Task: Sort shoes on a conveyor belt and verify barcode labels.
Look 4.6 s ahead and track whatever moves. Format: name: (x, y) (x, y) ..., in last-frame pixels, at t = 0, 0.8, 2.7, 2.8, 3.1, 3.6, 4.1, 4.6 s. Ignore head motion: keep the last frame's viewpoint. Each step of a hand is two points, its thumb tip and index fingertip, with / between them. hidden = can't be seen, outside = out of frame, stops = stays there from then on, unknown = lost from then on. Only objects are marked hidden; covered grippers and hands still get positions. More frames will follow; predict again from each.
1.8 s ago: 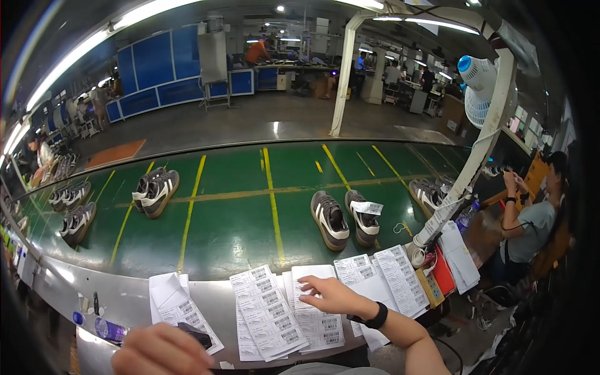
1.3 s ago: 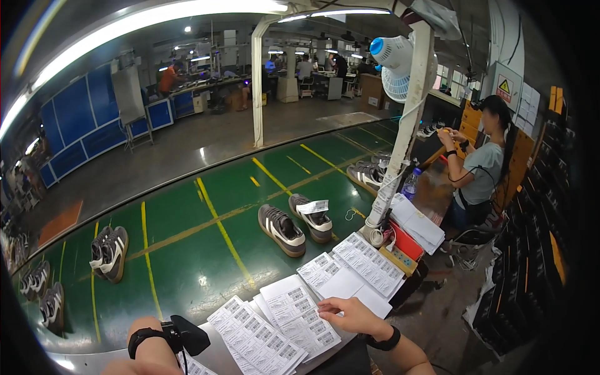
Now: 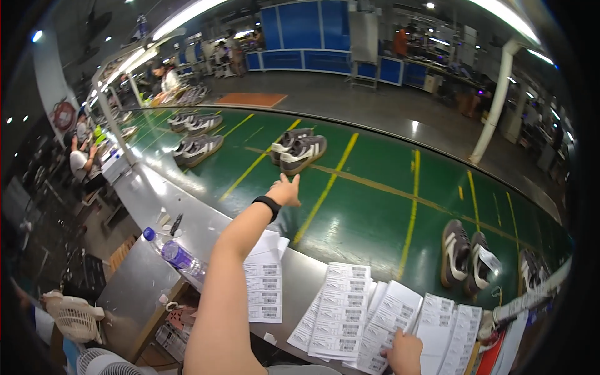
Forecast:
grey sneaker with white stripes: (289, 142) (295, 135) (348, 195) stops
grey sneaker with white stripes: (304, 154) (309, 149) (368, 219) (368, 219) (368, 219) (371, 223) (356, 257) (340, 254)
left hand: (298, 207)/(294, 175) (304, 145)/(291, 144) (327, 228)/(330, 219) (324, 226)/(328, 217) (343, 236)/(361, 216) (351, 253)/(354, 237) (348, 279)/(352, 256) (346, 271)/(352, 249)
right hand: (387, 347)/(397, 334) (381, 369)/(394, 349) (368, 353)/(375, 337) (367, 354)/(374, 339) (365, 349)/(373, 333) (364, 349)/(371, 336) (369, 242)/(385, 230) (368, 232)/(374, 222)

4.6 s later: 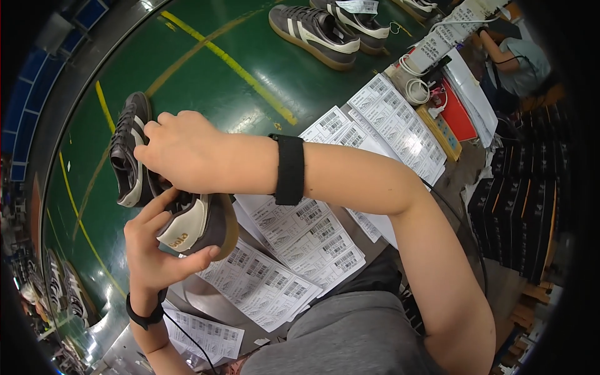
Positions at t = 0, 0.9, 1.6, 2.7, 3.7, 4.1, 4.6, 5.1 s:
grey sneaker with white stripes: (129, 145) (129, 145) (156, 143) stops
grey sneaker with white stripes: (195, 206) (278, 233) (222, 77) stops
white barcode sticker: hidden hidden hidden (422, 168) (422, 168) (422, 168) (413, 181) (425, 184)
left hand: (212, 252)/(182, 220) (257, 306)/(210, 267) (177, 197)/(163, 185) (181, 200)/(164, 172) (365, 196)/(367, 162) (383, 195)/(389, 165) (380, 199)/(388, 167) (384, 197)/(395, 161)
right hand: (169, 172)/(159, 154) (191, 163)/(191, 165) (153, 143)/(149, 122) (425, 184)/(427, 174) (409, 193)/(414, 181) (423, 178)/(425, 168) (430, 164)/(433, 156) (450, 191)/(451, 191)

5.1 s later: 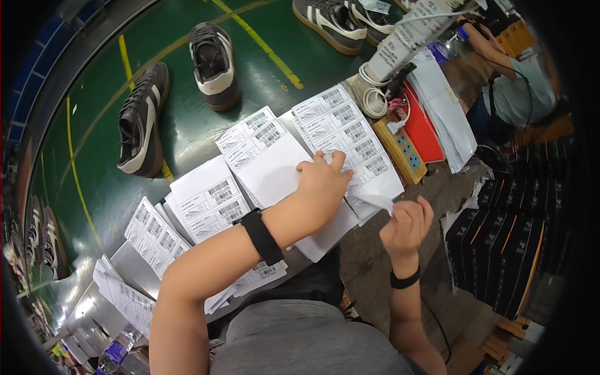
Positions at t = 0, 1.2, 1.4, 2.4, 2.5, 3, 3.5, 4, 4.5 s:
grey sneaker with white stripes: (143, 119) (143, 119) (143, 119) (177, 204) (179, 207) (188, 210) (176, 80) stops
grey sneaker with white stripes: (214, 66) (245, 172) (245, 193) (244, 54) stops
white barcode sticker: (373, 198) (140, 97) (132, 110) (83, 113) (87, 111) (106, 105) (71, 112) (227, 44) (226, 24)
left hand: (328, 205)/(346, 171) (213, 239)/(191, 215) (215, 263)/(176, 238) (160, 263)/(122, 246) (163, 265)/(124, 248) (159, 265)/(138, 234) (158, 203)/(143, 170) (185, 278)/(155, 241) (184, 267)/(158, 228)
right hand: (399, 210)/(397, 209) (201, 141)/(169, 85) (197, 129)/(163, 95) (145, 149)/(119, 100) (147, 146)/(124, 99) (140, 140)/(146, 94) (163, 51)/(168, 73) (237, 54)/(271, 26) (288, 210)/(286, 174)

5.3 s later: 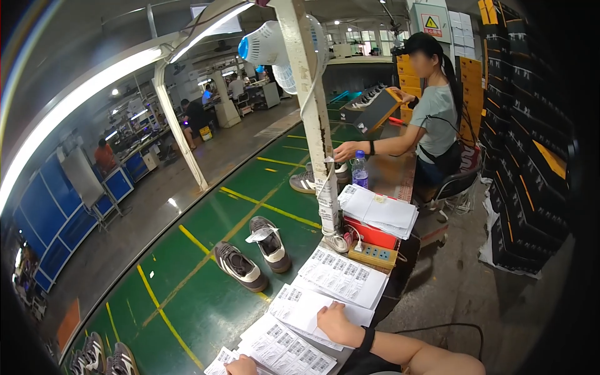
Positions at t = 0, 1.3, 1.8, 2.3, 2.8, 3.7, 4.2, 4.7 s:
left hand: outside/(250, 370) outside/(235, 359) (253, 369)/(244, 360) outside/(242, 368) outside/(243, 366) outside/(233, 364) outside/(229, 368) outside/(230, 372)
right hand: (327, 322)/(326, 309) (323, 325)/(324, 311) (328, 325)/(327, 309) (333, 324)/(329, 307) (335, 323)/(331, 307) (323, 325)/(321, 309) (325, 326)/(323, 310) (286, 316)/(281, 305)

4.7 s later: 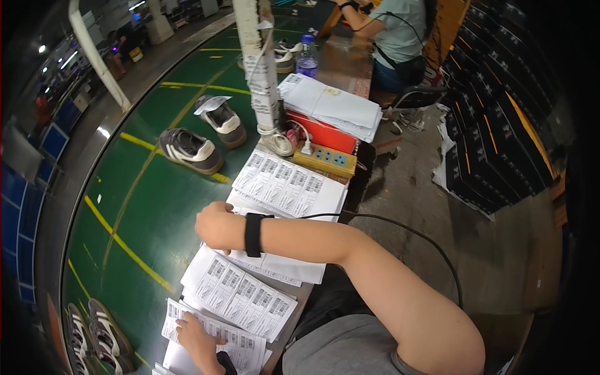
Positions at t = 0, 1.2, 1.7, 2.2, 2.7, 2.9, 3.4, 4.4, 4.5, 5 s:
grey sneaker with white stripes: (82, 337) (82, 337) hidden hidden hidden hidden (103, 322) (108, 278) stops
grey sneaker with white stripes: (109, 333) (109, 333) (109, 333) (109, 333) (102, 307) (107, 305) (113, 303) (133, 256) (135, 254) (165, 276)
left hand: (223, 346)/(189, 322) (227, 339)/(194, 320) (141, 321)/(123, 310) (124, 331)/(105, 324) (126, 320)/(107, 308) (121, 313)/(103, 309) (119, 324)/(117, 333) (149, 282)/(136, 274) (155, 284)/(140, 274) (174, 308)/(163, 298)
right hand: (228, 242)/(221, 228) (223, 239)/(227, 227) (217, 246)/(219, 229) (209, 250)/(206, 242) (210, 252)/(204, 246) (220, 251)/(222, 240) (235, 241)/(230, 230) (236, 240)/(231, 232) (225, 244)/(220, 234) (151, 272)/(139, 260)

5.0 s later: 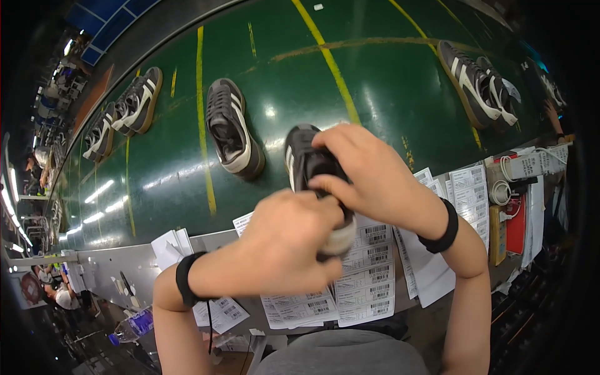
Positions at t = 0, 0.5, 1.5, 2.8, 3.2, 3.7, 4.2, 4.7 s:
grey sneaker with white stripes: (232, 128) (232, 128) (282, 229) hidden hidden (323, 130) (323, 130) (316, 99)
grey sneaker with white stripes: (317, 183) (332, 226) (393, 96) (393, 96) (393, 96) (393, 96) (393, 96) (395, 85)
sheet of barcode labels: (292, 295) (292, 295) (292, 295) (280, 277) (328, 263) (294, 239) (274, 263) (274, 263)
white barcode sticker: hidden hidden hidden (311, 317) (341, 301) (339, 312) (435, 47) (374, 35)
left hand: (322, 253)/(320, 231) (324, 293)/(341, 259) (313, 304)/(285, 288) (258, 287)/(271, 275) (303, 282)/(313, 269) (295, 270)/(301, 256) (268, 229)/(248, 203) (311, 153)/(291, 143)
right hand: (325, 178)/(323, 150) (323, 164)/(324, 165) (288, 192)/(278, 184) (343, 296)/(340, 274) (383, 281)/(389, 274) (383, 323)/(378, 325) (437, 132)/(451, 85) (404, 74)/(400, 39)

